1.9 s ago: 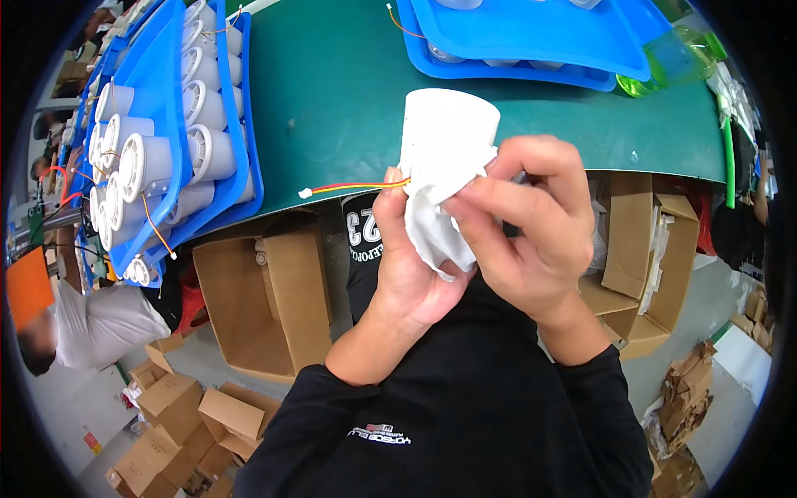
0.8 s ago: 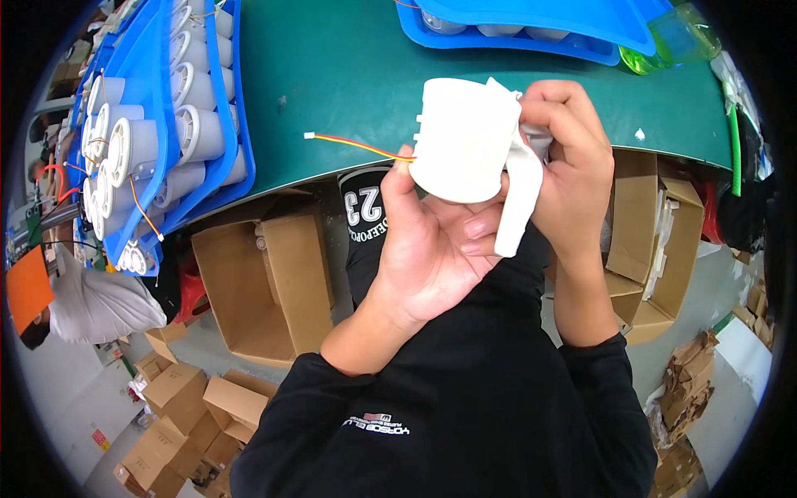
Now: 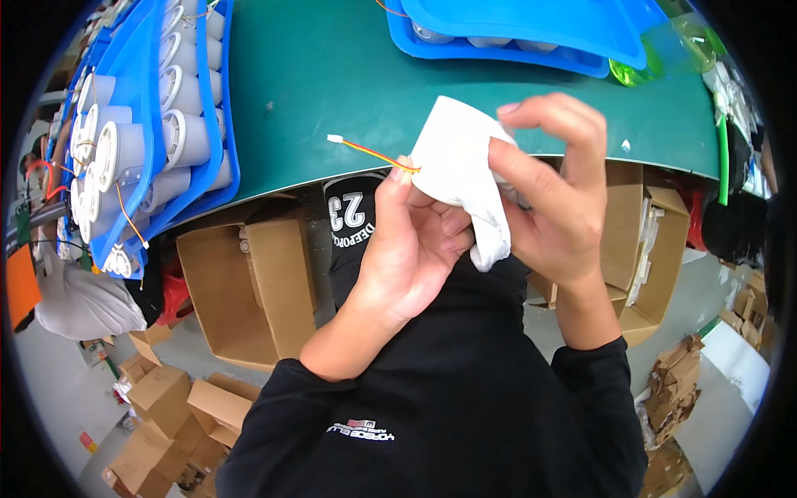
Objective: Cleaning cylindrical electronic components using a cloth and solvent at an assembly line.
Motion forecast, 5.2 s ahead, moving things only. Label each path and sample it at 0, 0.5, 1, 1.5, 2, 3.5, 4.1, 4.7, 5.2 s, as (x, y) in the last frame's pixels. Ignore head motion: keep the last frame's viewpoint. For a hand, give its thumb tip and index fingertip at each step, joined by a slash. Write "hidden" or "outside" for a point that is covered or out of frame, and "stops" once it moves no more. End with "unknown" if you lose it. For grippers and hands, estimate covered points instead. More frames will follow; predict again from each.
white cylindrical component with wire: (455, 149) (469, 188) (492, 203) (470, 215) (469, 210) (493, 185) (480, 136) (436, 127) (450, 160)
white cleaning cloth: (486, 212) (487, 228) (467, 235) (449, 243) (454, 238) (489, 272) (382, 229) (419, 226) (457, 218)
left hand: (388, 158)/(459, 156) (438, 189)/(465, 201) (360, 209)/(352, 200) (351, 211)/(353, 215) (353, 241)/(338, 224) (462, 235)/(447, 143) (458, 187)/(440, 118) (435, 176)/(390, 119) (451, 206)/(404, 135)
right hand: (491, 177)/(493, 149) (490, 214)/(506, 178) (493, 223)/(514, 223) (477, 227)/(491, 224) (473, 220)/(477, 217) (448, 252)/(515, 184) (408, 235)/(387, 219) (428, 233)/(433, 216) (469, 224)/(468, 211)

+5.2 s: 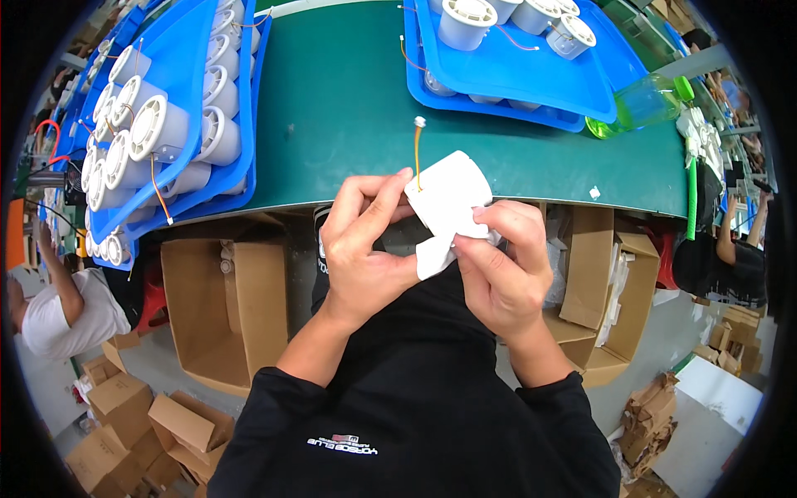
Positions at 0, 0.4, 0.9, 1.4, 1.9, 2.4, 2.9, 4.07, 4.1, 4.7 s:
white cylindrical component with wire: (448, 192) (442, 192) (446, 194) (442, 199) (443, 204) (445, 194) (439, 192) (445, 205) (445, 206) (436, 205)
white cleaning cloth: (451, 239) (455, 235) (485, 212) (475, 230) (544, 196) (515, 244) (535, 168) (445, 259) (445, 260) (443, 277)
left hand: (445, 231)/(415, 167) (438, 236)/(409, 169) (440, 242)/(406, 169) (433, 246)/(409, 177) (435, 252)/(407, 168) (438, 243)/(406, 165) (436, 238)/(406, 168) (443, 256)/(409, 182) (445, 256)/(409, 183) (442, 257)/(385, 187)
right hand: (459, 246)/(462, 232) (460, 237)/(465, 220) (466, 224)/(489, 204) (468, 233)/(492, 213) (555, 192)/(575, 180) (495, 244)/(529, 232) (533, 172)/(555, 162) (454, 282)/(459, 266) (454, 282)/(459, 266) (455, 289)/(457, 275)

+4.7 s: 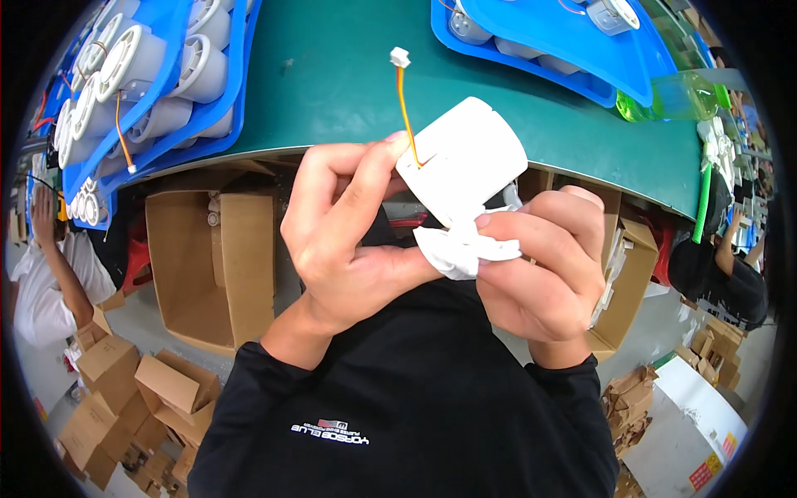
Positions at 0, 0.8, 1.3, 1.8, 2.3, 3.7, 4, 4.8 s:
white cylindrical component with wire: (462, 159) (443, 139) (439, 143) (428, 133) (468, 164) (393, 87) (372, 62) (393, 59)
white cleaning cloth: (463, 247) (466, 220) (451, 229) (494, 248) (459, 236) (544, 151) (542, 150) (541, 144)
left hand: (460, 221)/(403, 130) (441, 204)/(365, 125) (443, 203)/(367, 125) (438, 197)/(376, 106) (450, 218)/(425, 125) (378, 155)/(361, 73) (279, 101)/(376, 76) (310, 78)/(422, 84)
right hand: (474, 261)/(484, 246) (452, 237)/(477, 235) (453, 243)/(471, 242) (501, 265)/(524, 256) (469, 259)/(482, 247) (558, 123)/(569, 115) (560, 126)/(571, 118) (551, 123)/(570, 113)

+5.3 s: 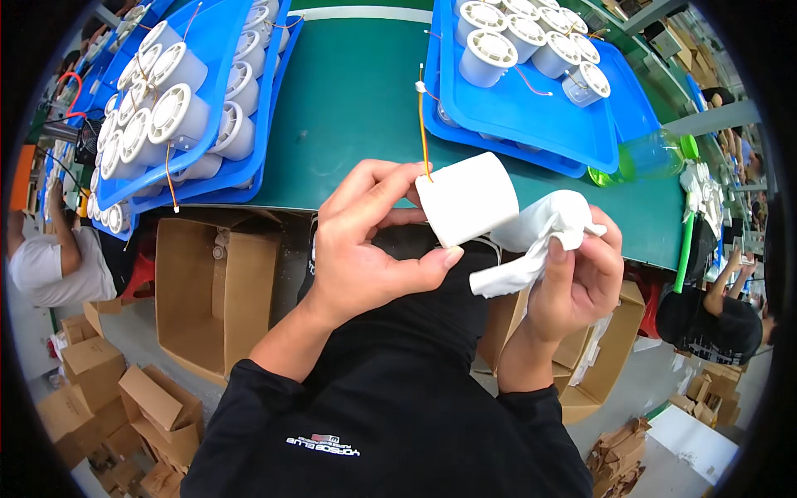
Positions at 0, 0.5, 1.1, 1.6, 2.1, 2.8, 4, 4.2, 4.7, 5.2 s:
white cylindrical component with wire: (467, 199) (470, 201) (481, 208) (478, 234) (472, 238) (461, 237) (470, 242) (465, 244) (468, 238) (483, 235)
white cleaning cloth: (545, 234) (539, 252) (487, 266) (489, 278) (476, 281) (490, 271) (473, 282) (480, 280) (500, 275) (505, 279)
left hand: (452, 244)/(434, 164) (451, 251)/(432, 159) (446, 248)/(448, 178) (443, 265)/(455, 200) (440, 269)/(452, 207) (438, 268)/(446, 205) (440, 270)/(455, 211) (440, 270)/(451, 213) (448, 270)/(453, 200) (457, 253)/(471, 191)
right hand: (550, 238)/(574, 232) (525, 266)/(567, 256) (471, 254)/(533, 204) (458, 284)/(493, 190) (450, 278)/(488, 195) (467, 267)/(486, 200) (449, 281)/(485, 208) (453, 279)/(487, 208) (477, 269)/(494, 204) (475, 270)/(520, 208)

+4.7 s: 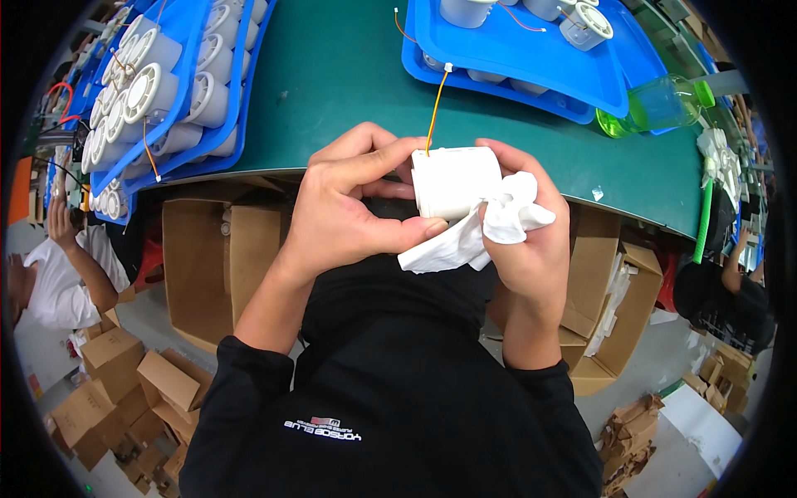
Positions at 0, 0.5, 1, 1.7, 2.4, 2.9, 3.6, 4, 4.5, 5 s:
white cylindrical component with wire: (456, 182) (471, 177) (478, 185) (477, 190) (477, 191) (479, 191) (486, 197) (478, 198) (470, 199) (457, 177)
white cleaning cloth: (496, 224) (502, 229) (509, 238) (507, 242) (505, 242) (505, 240) (523, 238) (486, 247) (536, 200) (570, 183)
left hand: (435, 219)/(435, 140) (445, 200)/(456, 130) (440, 209)/(467, 138) (436, 216)/(468, 147) (453, 214)/(464, 152) (448, 211)/(464, 153) (447, 244)/(460, 155) (443, 235)/(453, 156) (449, 239)/(451, 164) (435, 229)/(422, 139)
right hand: (468, 217)/(485, 145) (466, 219)/(514, 147) (473, 225)/(524, 154) (483, 229)/(514, 161) (482, 227)/(514, 158) (471, 229)/(514, 160) (495, 229)/(515, 159) (448, 240)/(496, 161) (502, 192)/(499, 160) (562, 166)/(544, 150)

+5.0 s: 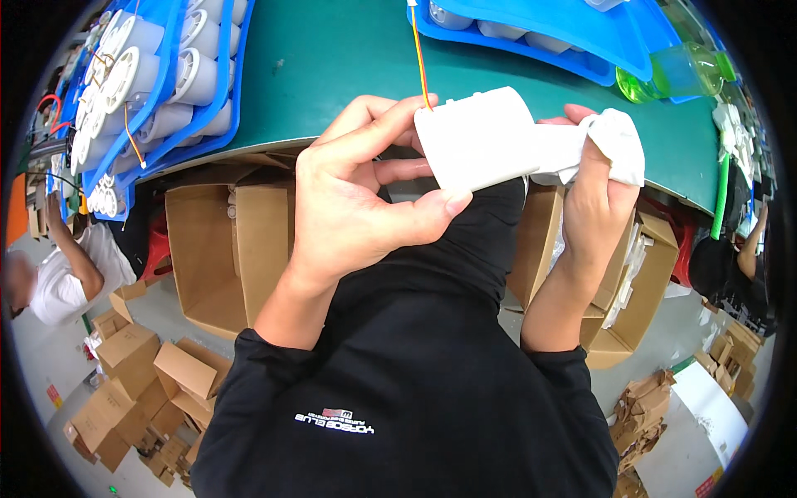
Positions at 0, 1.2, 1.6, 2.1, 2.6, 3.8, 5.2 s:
white cylindrical component with wire: (477, 139) (386, 69) (386, 69) (386, 69) (386, 69) (386, 69) hidden
white cleaning cloth: (600, 147) (689, 201) (718, 230) (701, 315) hidden (681, 306) (645, 231)
green plastic solvent bottle: (674, 72) (674, 72) (710, 160) (748, 237) (746, 273) (730, 233) (702, 122)
left hand: (459, 195)/(440, 94) (680, 90)/(672, 27) (698, 168)/(726, 145) (722, 258)/(742, 290) (722, 299)/(729, 318) (703, 246)/(728, 287) (686, 131)/(714, 61)
right hand: (592, 128)/(571, 110) (697, 200)/(703, 192) (711, 234)/(722, 238) (694, 309)/(710, 319) unknown

